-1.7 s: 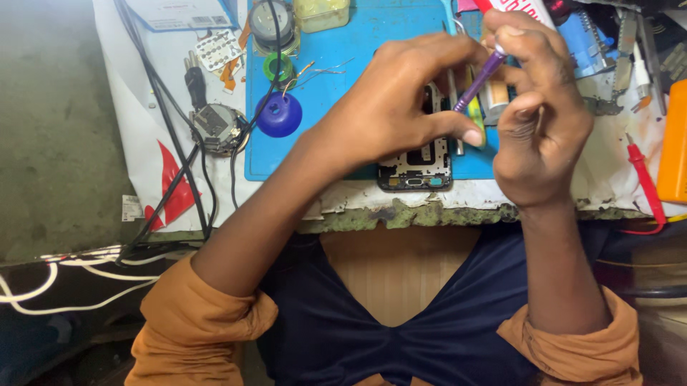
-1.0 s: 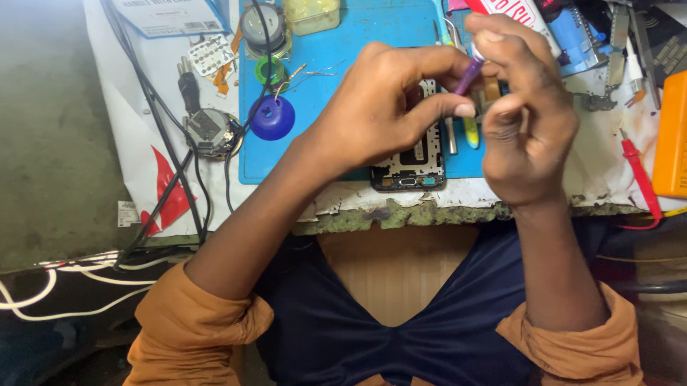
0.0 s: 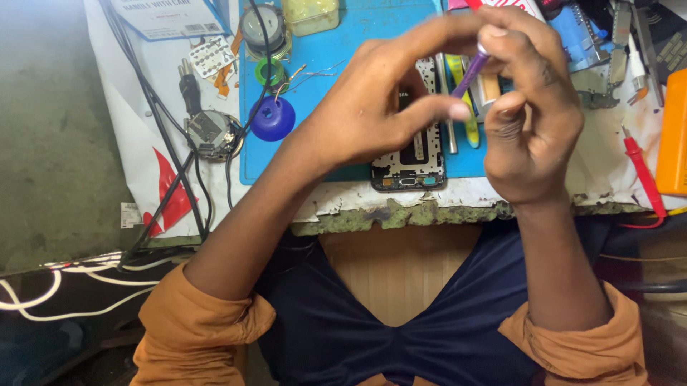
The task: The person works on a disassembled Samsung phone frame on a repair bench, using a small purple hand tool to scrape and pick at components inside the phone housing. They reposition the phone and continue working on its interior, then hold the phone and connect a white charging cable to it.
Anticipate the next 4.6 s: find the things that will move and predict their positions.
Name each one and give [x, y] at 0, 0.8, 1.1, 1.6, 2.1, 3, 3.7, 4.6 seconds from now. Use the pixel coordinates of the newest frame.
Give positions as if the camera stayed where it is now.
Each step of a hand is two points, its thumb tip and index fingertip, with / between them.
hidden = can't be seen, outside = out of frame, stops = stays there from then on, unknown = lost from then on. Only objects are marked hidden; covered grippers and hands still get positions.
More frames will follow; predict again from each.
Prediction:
purple precision screwdriver: [467, 79] [465, 82] [469, 84] [508, 80] [480, 65] [478, 64] [464, 55] [463, 48]
left hand: [471, 113]/[487, 24] [470, 105]/[449, 79] [450, 82]/[365, 86] [436, 147]/[440, 111] [318, 158]/[302, 154] [319, 168]/[309, 156] [423, 99]/[430, 30] [479, 77]/[487, 45]
right hand: [496, 107]/[489, 38] [498, 113]/[489, 43] [481, 102]/[501, 41] [493, 81]/[569, 43] [471, 64]/[527, 26] [470, 60]/[525, 21] [485, 55]/[493, 6] [476, 67]/[484, 12]

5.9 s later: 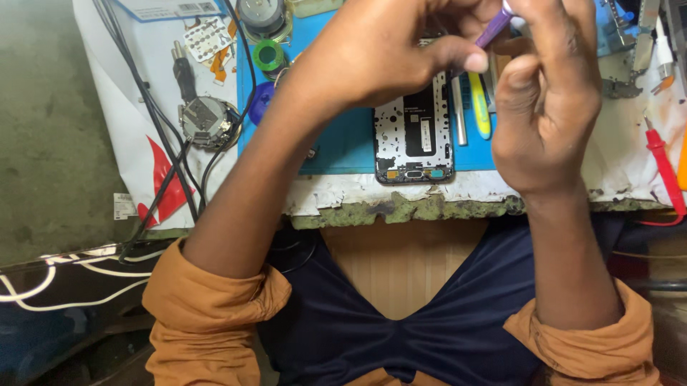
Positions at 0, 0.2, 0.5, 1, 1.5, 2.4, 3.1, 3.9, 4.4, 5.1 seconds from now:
purple precision screwdriver: [482, 42] [478, 46] [478, 45] [479, 45] [529, 36] [528, 37] [505, 41] [507, 41] [514, 27] [485, 36]
left hand: [484, 69]/[473, 23] [482, 81]/[476, 24] [482, 88]/[472, 20] unknown
right hand: [507, 66]/[516, 4] [504, 69]/[515, 1] [504, 73]/[512, 1] [502, 75]/[518, 6] [514, 60]/[599, 3] [513, 52]/outside [504, 42]/outside [499, 42]/[573, 1] [506, 21]/outside [489, 29]/[507, 27]

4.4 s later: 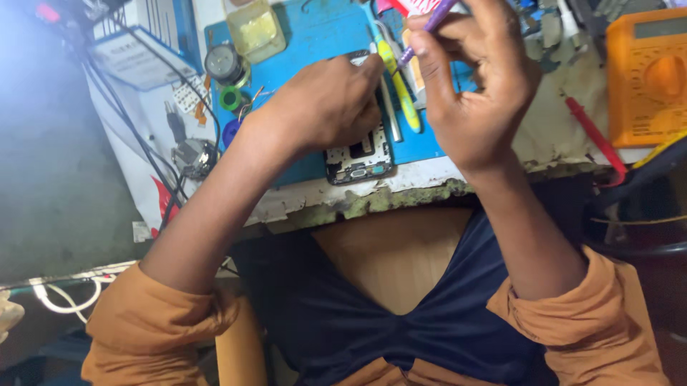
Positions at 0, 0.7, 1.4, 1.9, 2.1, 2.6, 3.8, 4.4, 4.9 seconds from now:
purple precision screwdriver: [423, 35] [400, 48] [387, 39] [377, 33] [316, 7] [345, 21] [340, 31] [324, 33] [327, 25]
left hand: [371, 107]/[364, 77] [260, 178]/[248, 163] [235, 150]/[237, 138] [333, 126]/[309, 80] [335, 128]/[325, 86] [349, 127]/[341, 93] [351, 128]/[342, 92] [338, 92]/[324, 58] [347, 34]/[336, 9]
right hand: [419, 31]/outside [401, 41]/[416, 37] [378, 47]/[394, 31] [372, 38]/outside [324, 18]/outside [348, 29]/outside [342, 39]/outside [330, 35]/outside [327, 14]/outside

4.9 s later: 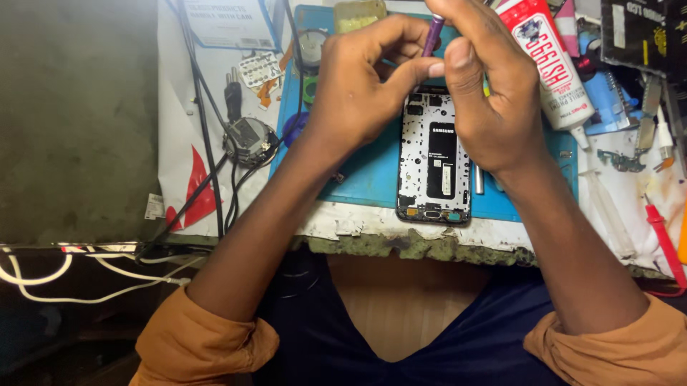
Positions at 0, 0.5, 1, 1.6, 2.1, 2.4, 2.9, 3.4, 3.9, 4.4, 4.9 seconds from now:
purple precision screwdriver: [428, 51] [424, 60] [410, 56] [433, 52] [431, 58] [433, 57] [434, 56] [435, 56] [435, 54] [433, 56] [429, 58]
left hand: [435, 66]/[432, 39] [436, 73]/[443, 37] [422, 78]/[433, 56] [436, 68]/[439, 50] [441, 69]/[445, 53] [438, 70]/[439, 51] [441, 75]/[443, 54] [439, 76]/[441, 36] [440, 77]/[431, 37] [437, 78]/[432, 25] [440, 89]/[431, 30]
right hand: [454, 44]/[441, 1] [452, 56]/[447, 13] [412, 64]/[417, 21] [443, 58]/[439, 54] [448, 56]/[442, 60] [450, 58]/[441, 56] [449, 57]/[457, 9] [453, 50]/[460, 8] [453, 50]/[455, 6] [452, 60]/[450, 7] [450, 60]/[449, 5]

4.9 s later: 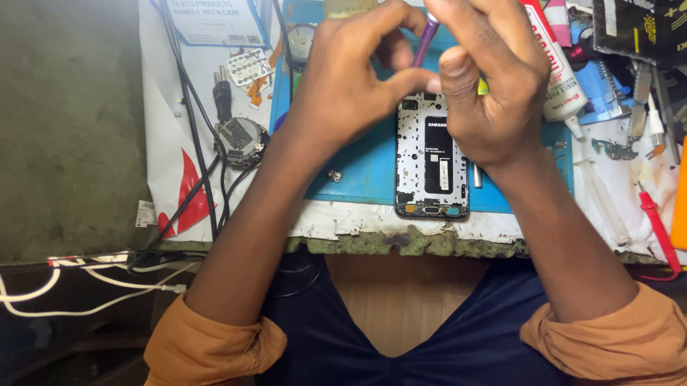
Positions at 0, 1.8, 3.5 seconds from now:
purple precision screwdriver: [422, 51] [438, 44] hidden
left hand: [433, 82]/[422, 22] [364, 6]/[371, 30] [422, 233]/[418, 219]
right hand: [445, 52]/outside [433, 63]/[449, 43] [403, 145]/[399, 78]

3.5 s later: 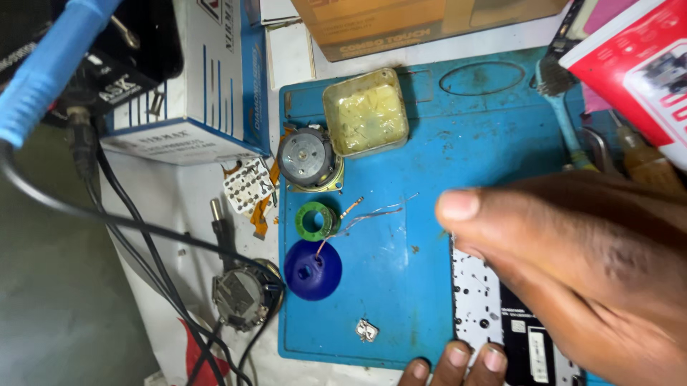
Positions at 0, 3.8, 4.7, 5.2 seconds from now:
purple precision screwdriver: hidden hidden [499, 175] [553, 120]
left hand: [507, 320]/[499, 318] [246, 3]/outside [431, 297]/[401, 242] [340, 276]/[331, 265]
right hand: [465, 254]/[447, 187] [477, 313]/[458, 240] [455, 233]/[465, 197] [503, 115]/[604, 41]

